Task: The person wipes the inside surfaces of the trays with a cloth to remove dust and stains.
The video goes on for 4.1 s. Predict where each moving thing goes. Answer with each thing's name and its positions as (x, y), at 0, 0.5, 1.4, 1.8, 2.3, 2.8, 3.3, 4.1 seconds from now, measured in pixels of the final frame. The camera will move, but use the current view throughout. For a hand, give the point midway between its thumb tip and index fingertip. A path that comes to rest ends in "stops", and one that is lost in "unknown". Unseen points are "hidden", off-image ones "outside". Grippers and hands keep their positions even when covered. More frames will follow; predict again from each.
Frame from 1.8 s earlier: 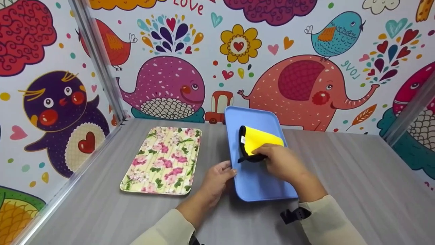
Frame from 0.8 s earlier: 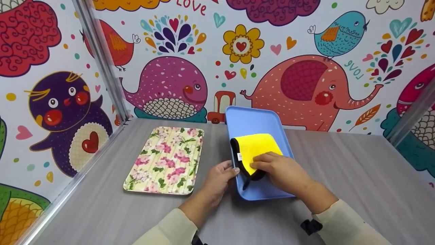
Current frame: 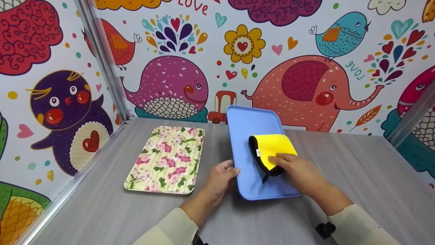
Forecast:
yellow cloth with black trim: (272, 153) (269, 156) (258, 164) (260, 167) (268, 164) (274, 163) (272, 168) (256, 172)
right hand: (276, 170) (272, 174) (261, 183) (265, 186) (276, 182) (281, 181) (276, 187) (259, 193)

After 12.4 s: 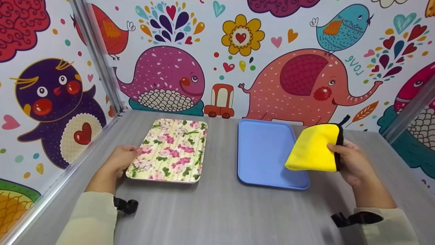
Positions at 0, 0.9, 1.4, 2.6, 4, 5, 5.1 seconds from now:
floral patterned tray: (170, 150) (181, 148) (192, 144) (232, 153) (240, 155) stops
yellow cloth with black trim: (317, 148) (317, 148) (316, 148) (304, 150) (262, 164) (244, 170) (244, 169)
left hand: (142, 154) (156, 156) (167, 151) (203, 158) (212, 161) stops
right hand: (326, 143) (325, 142) (325, 142) (312, 143) (260, 184) (235, 195) (233, 194)

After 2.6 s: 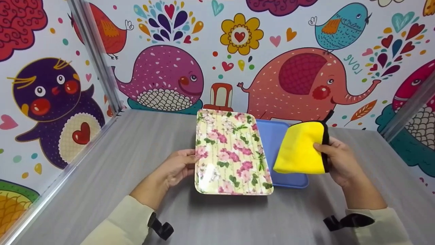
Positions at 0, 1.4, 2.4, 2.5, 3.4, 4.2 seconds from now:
floral patterned tray: (231, 152) (239, 154) (240, 155) (240, 155) (249, 162) (255, 172)
yellow cloth with black trim: (303, 149) (261, 163) (243, 169) (243, 168) (240, 146) (244, 131)
left hand: (202, 157) (211, 161) (213, 162) (213, 162) (221, 166) (228, 173)
right hand: (311, 142) (260, 183) (234, 194) (232, 193) (232, 165) (233, 145)

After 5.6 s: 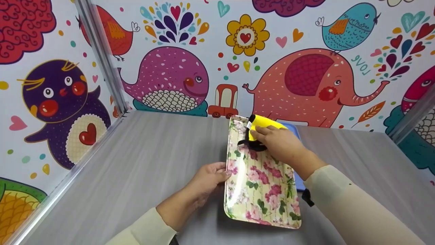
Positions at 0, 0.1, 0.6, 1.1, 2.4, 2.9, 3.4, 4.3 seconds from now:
yellow cloth with black trim: (266, 131) (267, 131) (271, 132) (271, 135) (254, 130) (246, 131) (245, 136) (258, 139)
right hand: (259, 143) (260, 144) (267, 146) (274, 146) (252, 144) (242, 147) (242, 153) (262, 154)

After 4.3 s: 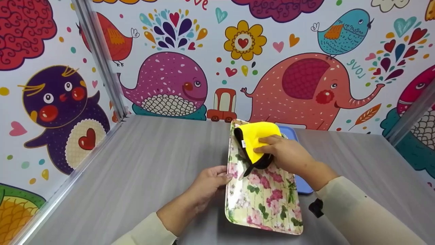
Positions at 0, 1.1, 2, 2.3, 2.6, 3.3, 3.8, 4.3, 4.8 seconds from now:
yellow cloth with black trim: (257, 142) (274, 142) (265, 141) (256, 140) (251, 141) (244, 148) (244, 154) (255, 154) (264, 150)
right hand: (261, 157) (275, 155) (261, 158) (255, 156) (248, 159) (242, 166) (246, 171) (260, 170) (269, 165)

